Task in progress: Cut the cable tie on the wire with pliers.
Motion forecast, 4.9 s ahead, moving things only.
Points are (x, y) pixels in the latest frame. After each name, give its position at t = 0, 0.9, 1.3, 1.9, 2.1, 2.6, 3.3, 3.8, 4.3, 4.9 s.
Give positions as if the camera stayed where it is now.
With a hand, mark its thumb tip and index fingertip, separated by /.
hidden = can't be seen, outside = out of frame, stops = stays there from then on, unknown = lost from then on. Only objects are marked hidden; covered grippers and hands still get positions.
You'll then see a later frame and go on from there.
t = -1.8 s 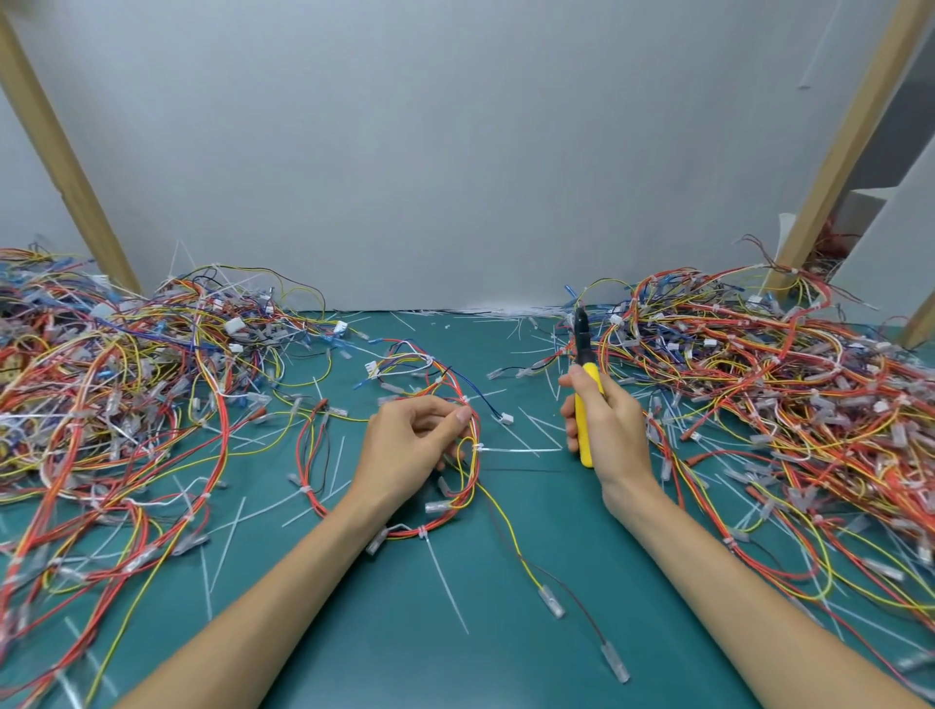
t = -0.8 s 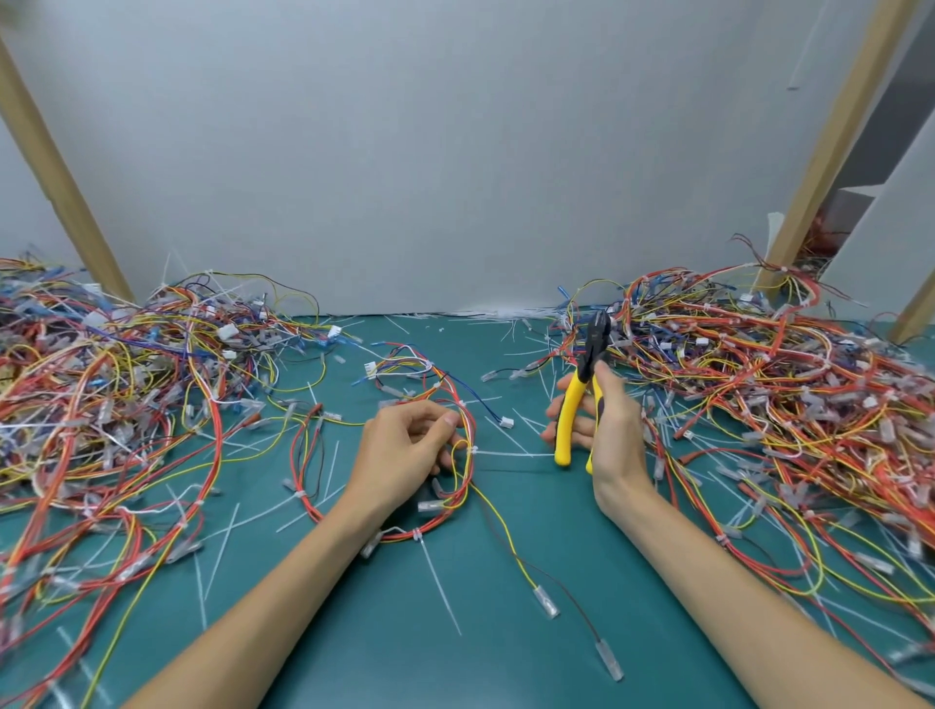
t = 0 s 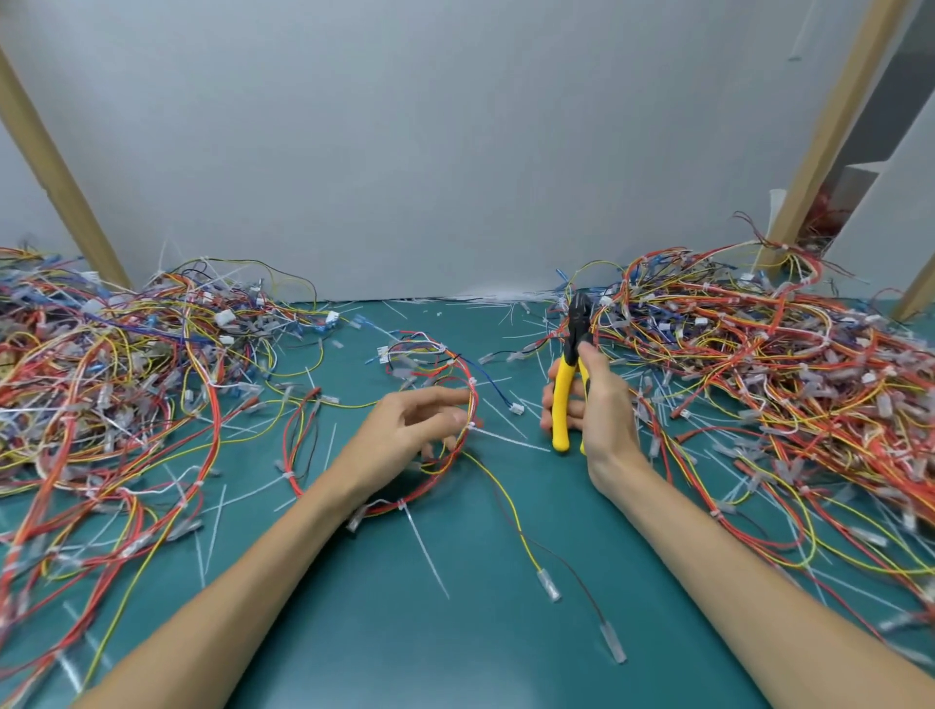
yellow and black cutting pliers: (571, 365) (566, 364) (572, 363) (566, 365) (605, 340) (531, 374) (507, 412) (530, 382) (552, 371) (522, 402)
red and yellow wire harness with cable ties: (467, 425) (462, 402) (522, 348) (468, 343) (472, 373) (459, 383) (445, 377) (442, 376) (456, 375) (436, 370)
left hand: (465, 420)/(477, 399) (449, 442)/(448, 440) (519, 348)/(506, 353) (436, 356)/(449, 369) (445, 381)/(450, 398) (449, 384)/(450, 388) (436, 361)/(434, 393) (434, 387)/(438, 364) (461, 389)/(462, 345) (450, 384)/(449, 391)
right hand: (579, 343)/(549, 375) (576, 343)/(543, 375) (581, 341)/(548, 372) (574, 341)/(554, 388) (596, 334)/(585, 361) (515, 395)/(520, 358) (489, 388)/(476, 428) (524, 355)/(497, 385) (543, 346)/(514, 366) (500, 391)/(499, 418)

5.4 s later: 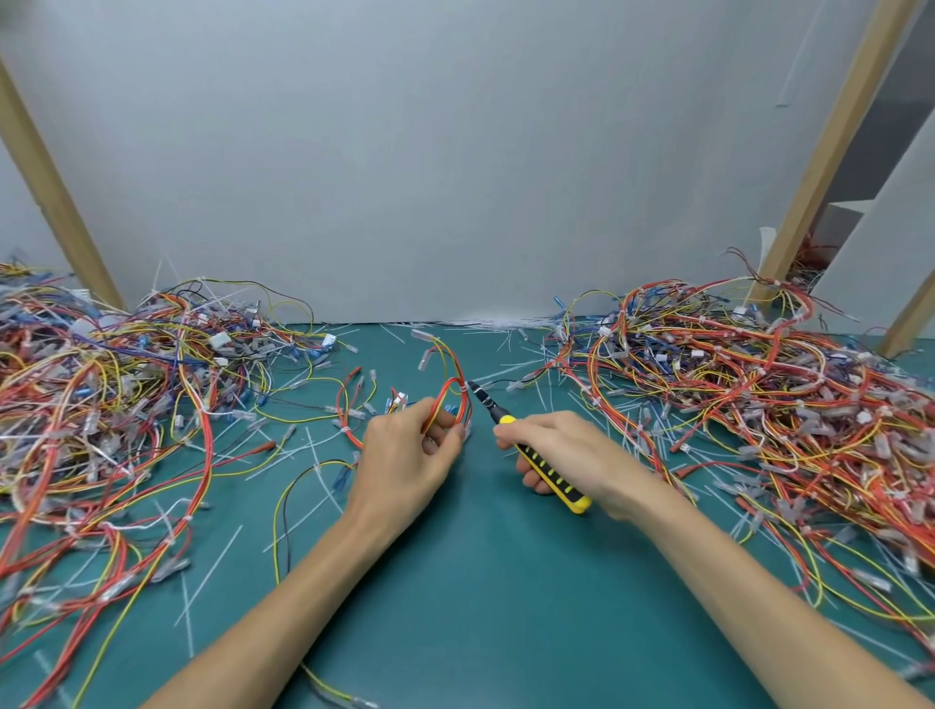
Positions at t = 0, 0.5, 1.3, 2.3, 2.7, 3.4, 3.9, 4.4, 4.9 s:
red and yellow wire harness with cable ties: (446, 409) (459, 407) (437, 430) (440, 442) (439, 443) (438, 446) (444, 445) (453, 430) (455, 427)
left hand: (461, 427)/(457, 436) (477, 426)/(470, 426) (463, 412)/(442, 449) (467, 425)/(439, 460) (465, 426)/(441, 460) (468, 427)/(437, 461) (475, 446)/(461, 450) (481, 433)/(474, 426) (480, 431)/(475, 433)
right hand: (494, 423)/(501, 454) (503, 422)/(504, 448) (500, 457)/(493, 406) (503, 463)/(515, 454) (503, 464)/(509, 440) (506, 467)/(521, 458) (507, 467)/(520, 460) (509, 457)/(511, 438) (519, 464)/(531, 456)

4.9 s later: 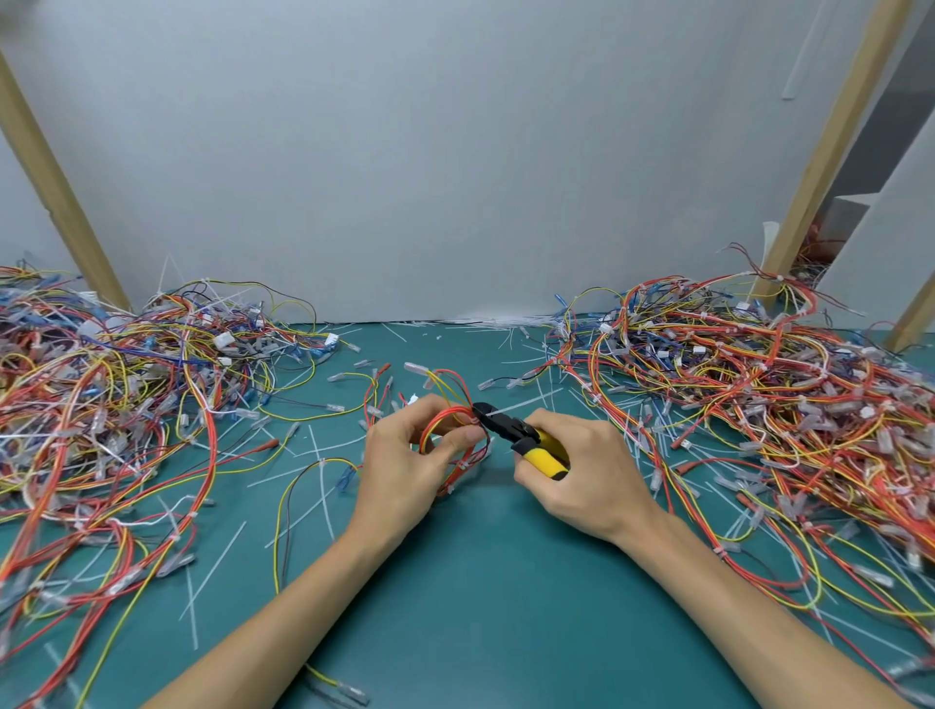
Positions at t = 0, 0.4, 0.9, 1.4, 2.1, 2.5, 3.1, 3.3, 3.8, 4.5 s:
yellow and black cutting pliers: (529, 440) (515, 475) (535, 458) (560, 429) (587, 418) (582, 418) (570, 415) (566, 412) (564, 413) (554, 417)
red and yellow wire harness with cable ties: (453, 425) (437, 417) (441, 411) (504, 439) (504, 435) (529, 455) (522, 467) (523, 475) (481, 453) (466, 436)
left hand: (478, 429)/(473, 431) (459, 416)/(448, 419) (462, 418)/(457, 417) (510, 465)/(522, 442) (478, 463)/(485, 475) (499, 469)/(517, 497) (524, 487)/(513, 490) (521, 495)/(512, 502) (481, 439)/(478, 439) (468, 422)/(463, 424)
right hand: (517, 461)/(528, 454) (480, 471)/(492, 501) (512, 432)/(498, 468) (531, 424)/(505, 422) (556, 405)/(560, 400) (549, 406)/(528, 386) (528, 417)/(533, 407) (521, 425)/(529, 418) (528, 410)/(528, 411) (516, 454)/(515, 443)

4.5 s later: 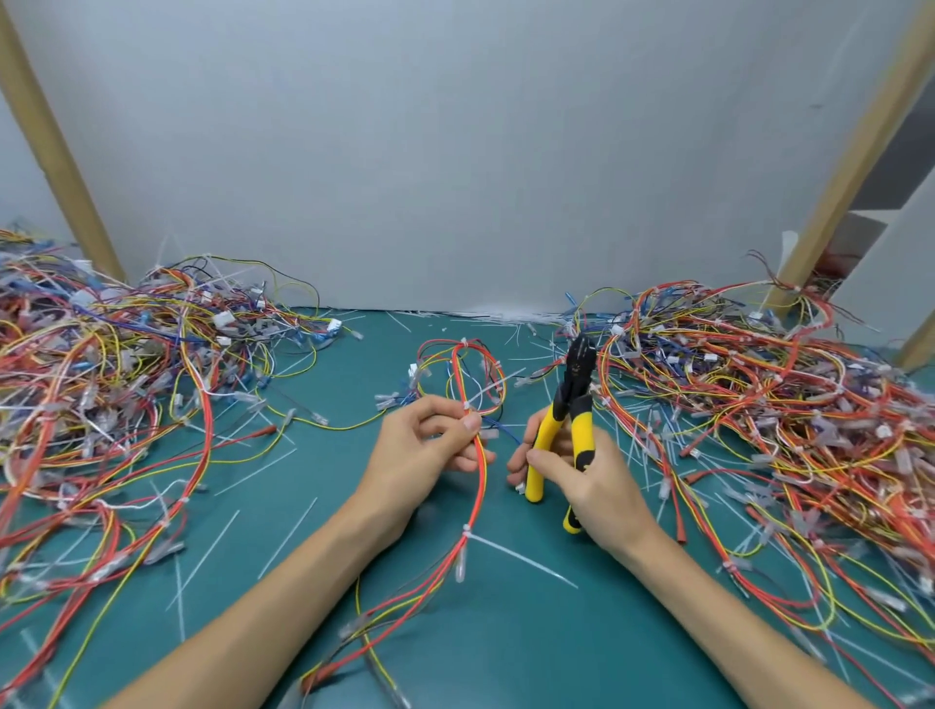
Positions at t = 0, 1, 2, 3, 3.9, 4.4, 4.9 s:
yellow and black cutting pliers: (568, 418) (558, 427) (537, 435) (539, 442) stops
left hand: (478, 419)/(472, 421) (473, 414)/(475, 420) (484, 434)/(477, 441) (483, 438)/(475, 443) (487, 446)/(478, 451) stops
right hand: (527, 454)/(526, 443) (565, 452)/(595, 453) (537, 470)/(561, 441) (539, 471)/(579, 468) (540, 471)/(559, 451) (544, 474)/(580, 469) (547, 474)/(579, 468)

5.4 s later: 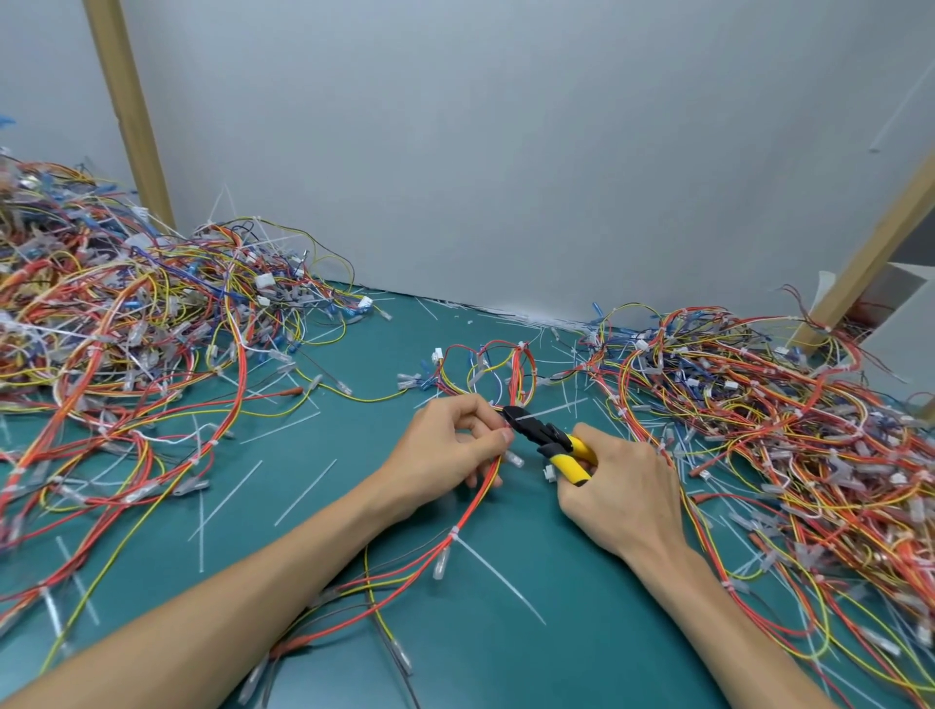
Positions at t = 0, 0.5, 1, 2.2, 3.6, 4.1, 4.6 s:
right hand: (561, 472)/(593, 473) (560, 471)/(590, 471) (554, 465)/(578, 456) (559, 470)/(588, 471) (562, 471)/(588, 473) (563, 474)/(588, 479) (578, 468)/(595, 468)

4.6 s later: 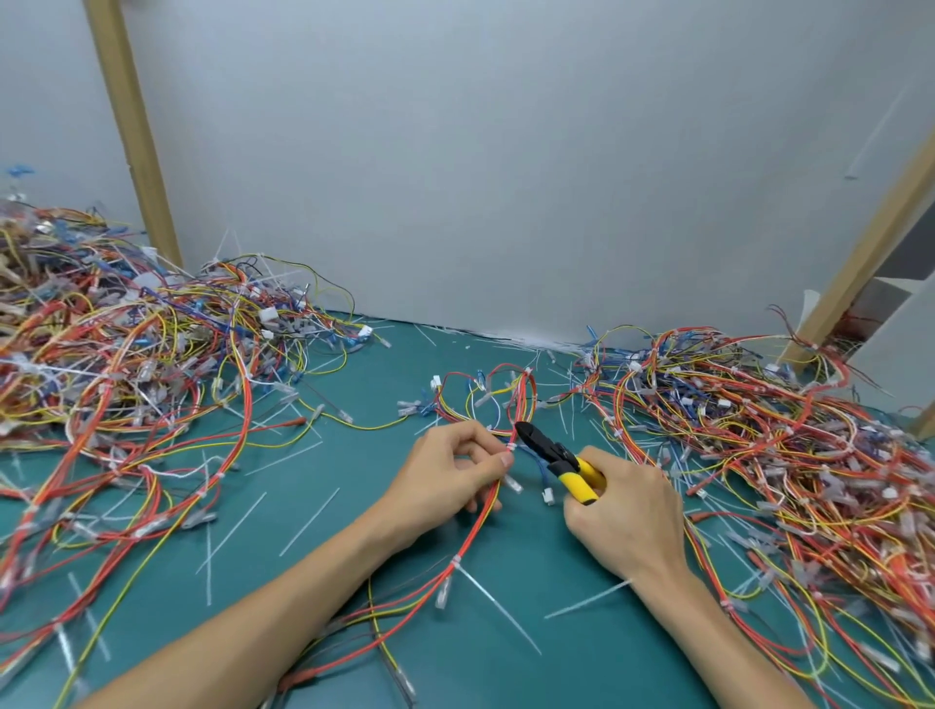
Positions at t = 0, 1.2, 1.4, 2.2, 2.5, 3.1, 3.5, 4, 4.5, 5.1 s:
yellow and black cutting pliers: (565, 465) (519, 545) (495, 577) (485, 522) (533, 483) (526, 490) (515, 502) (512, 502) (555, 463) (569, 455)
red and yellow wire harness with cable ties: (510, 446) (483, 441) (473, 438) (489, 452) (520, 440) (524, 433) (519, 435) (515, 447) (478, 435) (458, 415)
left hand: (509, 459)/(502, 463) (485, 429)/(485, 438) (474, 422)/(476, 429) (484, 440)/(506, 427) (493, 436)/(511, 426) (471, 368)/(497, 419) (469, 394)/(499, 406) (507, 461)/(512, 476) (475, 442)/(496, 455) (460, 420)/(481, 427)
right hand: (575, 493)/(592, 493) (508, 540)/(476, 478) (490, 566)/(472, 516) (503, 548)/(476, 469) (542, 511)/(532, 428) (532, 516)/(529, 422) (533, 527)/(518, 432) (537, 530)/(511, 443) (552, 494)/(547, 451) (557, 485)/(574, 483)

